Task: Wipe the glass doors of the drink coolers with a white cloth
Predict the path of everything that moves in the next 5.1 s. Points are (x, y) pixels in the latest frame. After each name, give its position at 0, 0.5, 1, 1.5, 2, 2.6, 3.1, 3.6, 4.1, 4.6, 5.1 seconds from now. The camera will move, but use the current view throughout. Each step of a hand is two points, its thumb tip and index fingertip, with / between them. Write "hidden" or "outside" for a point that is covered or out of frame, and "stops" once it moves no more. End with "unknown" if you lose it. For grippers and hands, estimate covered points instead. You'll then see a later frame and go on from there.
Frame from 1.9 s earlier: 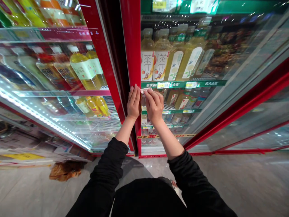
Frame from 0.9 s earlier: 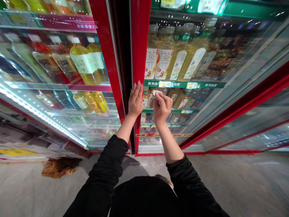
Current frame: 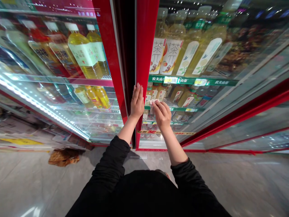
small crumpled white cloth: (154, 102) (152, 106) (150, 106) (155, 106) (157, 105) (170, 103) (166, 108) (173, 105) (174, 102) (180, 103) (184, 103)
left hand: (142, 99)/(141, 86) (141, 100)/(140, 87) (141, 100)/(141, 89) (141, 98)/(138, 85) (143, 106)/(142, 95) (154, 109)/(159, 100) (157, 111)/(161, 99) (161, 110)/(165, 98) (163, 111)/(168, 99) (169, 110)/(177, 99) (167, 111)/(175, 99)
right hand: (154, 108)/(150, 103) (151, 111)/(148, 107) (150, 111)/(147, 107) (155, 111)/(151, 107) (158, 110)/(154, 107) (170, 112)/(166, 106) (168, 113)/(164, 108) (174, 111)/(170, 105) (175, 110)/(172, 104) (182, 108)/(179, 103) (187, 107)/(183, 102)

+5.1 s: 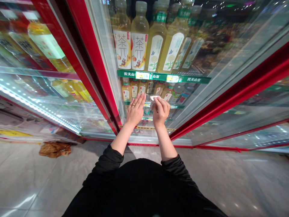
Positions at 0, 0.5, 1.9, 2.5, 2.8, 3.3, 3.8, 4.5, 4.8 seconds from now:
small crumpled white cloth: (154, 98) (157, 100) (175, 97) (170, 102) (184, 99) (190, 101) (194, 99) (188, 103) (198, 103)
left hand: (140, 106)/(146, 94) (140, 106)/(145, 94) (156, 106)/(163, 95) (161, 108)/(168, 96) (166, 108)/(176, 95) (165, 109)/(173, 96) (164, 109)/(174, 97) (174, 109)/(186, 98) (176, 110)/(189, 99)
right hand: (157, 103)/(154, 98) (158, 105)/(155, 100) (177, 103)/(173, 98) (170, 107)/(166, 102) (185, 104)/(183, 99) (192, 106)/(189, 100) (196, 105)/(193, 99) (189, 108)/(185, 103) (201, 107)/(196, 102)

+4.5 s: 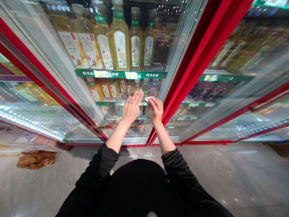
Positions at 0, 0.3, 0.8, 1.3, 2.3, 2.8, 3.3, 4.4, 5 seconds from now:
small crumpled white cloth: (149, 99) (159, 98) (159, 100) (158, 100) (152, 106) (155, 106) (156, 103) (158, 107) (149, 106)
left hand: (137, 105)/(143, 93) (139, 106)/(147, 94) (139, 106)/(146, 94) (139, 107)/(146, 94) (139, 107)/(146, 95) (140, 106)/(146, 94) (153, 111)/(160, 103) (154, 110)/(160, 107) (144, 108)/(150, 103)
right hand: (151, 103)/(148, 99) (161, 101)/(158, 97) (161, 102)/(157, 99) (159, 103)/(156, 101) (155, 106)/(153, 104) (157, 106)/(156, 104) (159, 105)/(157, 104) (169, 105)/(169, 94) (159, 117)/(157, 106)

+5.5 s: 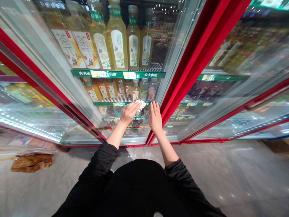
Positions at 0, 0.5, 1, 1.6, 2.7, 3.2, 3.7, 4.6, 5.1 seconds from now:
small crumpled white cloth: (141, 104) (141, 104) (142, 105) (141, 105) (136, 106) (131, 106) (127, 107) (115, 105) (111, 101)
left hand: (136, 107)/(141, 102) (137, 109)/(143, 103) (140, 109)/(146, 106) (139, 109)/(144, 108) (133, 109)/(139, 108) (130, 111)/(136, 109) (125, 111)/(130, 109) (114, 108)/(120, 105) (109, 106)/(113, 102)
right hand: (152, 115)/(150, 102) (146, 116)/(142, 104) (151, 114)/(149, 101) (152, 113)/(150, 101) (146, 114)/(140, 102) (140, 113)/(137, 100) (138, 113)/(134, 100) (135, 114)/(132, 102) (131, 113)/(128, 102)

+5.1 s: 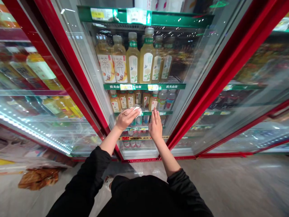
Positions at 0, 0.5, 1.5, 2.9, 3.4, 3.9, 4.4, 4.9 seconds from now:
small crumpled white cloth: (138, 111) (135, 109) (128, 108) (116, 112) (106, 108) (110, 117) (107, 118) (108, 119)
left hand: (135, 115)/(141, 112) (133, 114)/(138, 110) (126, 113)/(130, 110) (114, 116)/(119, 112) (105, 113)/(108, 109) (109, 121)/(113, 119) (105, 120)/(106, 117) (105, 125)/(107, 119)
right hand: (153, 123)/(153, 112) (147, 122)/(147, 112) (141, 122)/(140, 110) (127, 124)/(122, 112) (123, 122)/(117, 111) (121, 126)/(115, 115) (107, 122)/(107, 115) (110, 123)/(107, 118)

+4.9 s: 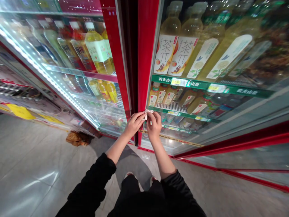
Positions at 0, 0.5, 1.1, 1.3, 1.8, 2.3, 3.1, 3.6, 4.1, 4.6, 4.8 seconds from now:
small crumpled white cloth: (148, 114) (148, 116) (146, 112) (148, 116) (150, 118) (152, 119) (154, 113) (158, 112) (159, 111) (166, 113) (165, 118)
left hand: (143, 120)/(148, 114) (134, 115)/(142, 109) (140, 111)/(145, 101) (141, 111)/(148, 104) (144, 112)/(148, 104) (145, 112)/(146, 102) (145, 111)/(146, 100) (145, 111)/(146, 104) stops
right hand: (149, 118)/(147, 112) (148, 119)/(149, 112) (147, 116)/(146, 109) (146, 121)/(145, 115) (149, 121)/(149, 116) (151, 122)/(149, 118) (151, 118)/(149, 113) (154, 117)/(153, 112) (155, 118)/(152, 112) (161, 117)/(160, 113) (163, 124)/(160, 120)

